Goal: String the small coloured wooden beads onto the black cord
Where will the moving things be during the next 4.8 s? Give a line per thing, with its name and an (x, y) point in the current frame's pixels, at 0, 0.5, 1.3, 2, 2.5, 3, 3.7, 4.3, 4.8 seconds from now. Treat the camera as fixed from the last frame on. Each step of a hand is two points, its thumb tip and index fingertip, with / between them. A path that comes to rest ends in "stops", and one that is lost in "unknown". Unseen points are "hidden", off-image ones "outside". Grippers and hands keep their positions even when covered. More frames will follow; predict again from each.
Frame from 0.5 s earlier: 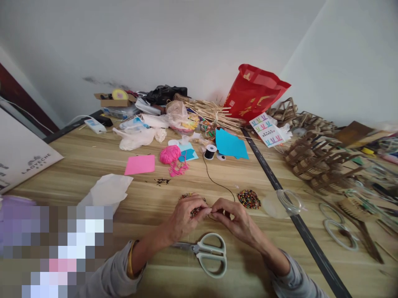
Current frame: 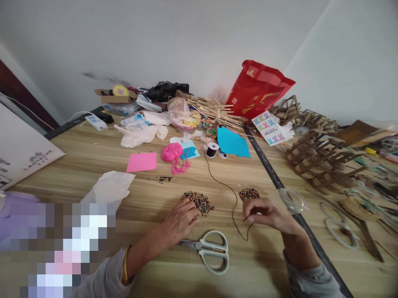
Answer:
black cord: (236, 201) (232, 190) (228, 190) (237, 202) (235, 198) (236, 199) (236, 198) (240, 200) (241, 200)
left hand: (196, 219)/(199, 221) (195, 214)/(197, 214) (206, 213)/(206, 214) (205, 216)/(200, 220) (202, 210)/(198, 215) (201, 210)/(198, 214) (195, 216)/(197, 217) (196, 213)/(196, 214) (197, 212)/(198, 214)
right hand: (248, 221)/(248, 222) (206, 210)/(205, 214) (209, 213)/(207, 216) (240, 209)/(240, 203) (203, 211)/(204, 215) (205, 211)/(205, 214) (213, 206)/(212, 210) (210, 214)/(208, 218) (209, 213)/(208, 217)

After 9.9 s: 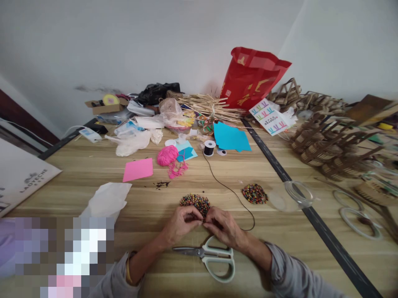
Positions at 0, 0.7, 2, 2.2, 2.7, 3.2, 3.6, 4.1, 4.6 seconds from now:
black cord: (240, 199) (235, 198) (235, 199) (235, 198) (233, 198) (233, 198) (232, 199) (227, 197) (233, 199)
left hand: (202, 224)/(202, 223) (202, 223)/(203, 221) (204, 219)/(204, 218) (204, 219)/(204, 218) (203, 219)/(204, 219) (201, 219)/(205, 219) (202, 219)/(206, 219) (202, 216)/(203, 218) (202, 213)/(202, 216)
right hand: (205, 226)/(207, 227) (206, 221)/(205, 222) (208, 217)/(207, 220) (209, 217)/(208, 220) (208, 218)/(206, 221) (206, 220)/(205, 222) (206, 221)/(205, 223) (210, 230)/(213, 234) (206, 219)/(207, 220)

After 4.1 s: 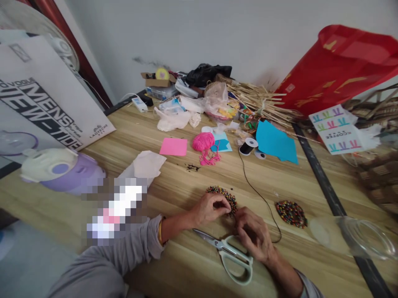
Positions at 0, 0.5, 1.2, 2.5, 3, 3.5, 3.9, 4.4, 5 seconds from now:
black cord: (268, 204) (274, 209) (276, 209) (270, 207) (272, 208) (277, 210) stops
left hand: (230, 211)/(232, 213) (232, 209)/(231, 212) (232, 208)/(231, 212) (224, 211)/(224, 211) (227, 210)/(225, 210) (220, 204)/(220, 207) (218, 210)/(218, 211) (215, 210)/(214, 209) (225, 210)/(227, 210)
right hand: (239, 229)/(241, 234) (235, 216)/(234, 217) (236, 214)/(233, 214) (238, 213)/(235, 214) (238, 212)/(236, 213) (243, 208)/(242, 212) (242, 210)/(240, 213) (240, 210)/(239, 213) (239, 214)/(237, 217)

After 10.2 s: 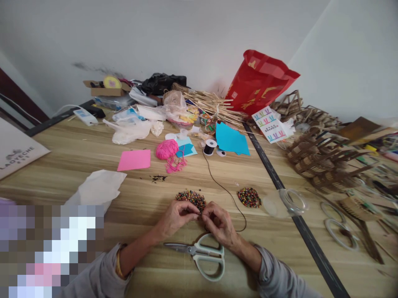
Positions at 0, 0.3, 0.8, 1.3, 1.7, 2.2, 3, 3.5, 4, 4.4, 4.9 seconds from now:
right hand: (204, 216)/(204, 220) (204, 216)/(204, 220) (203, 217)/(203, 222) (203, 217)/(203, 222) (200, 219)/(201, 221) (199, 221)/(202, 222) (200, 221)/(202, 222) (200, 224)/(199, 220) (210, 212)/(209, 219) (199, 220)/(200, 217) (207, 211)/(206, 213)

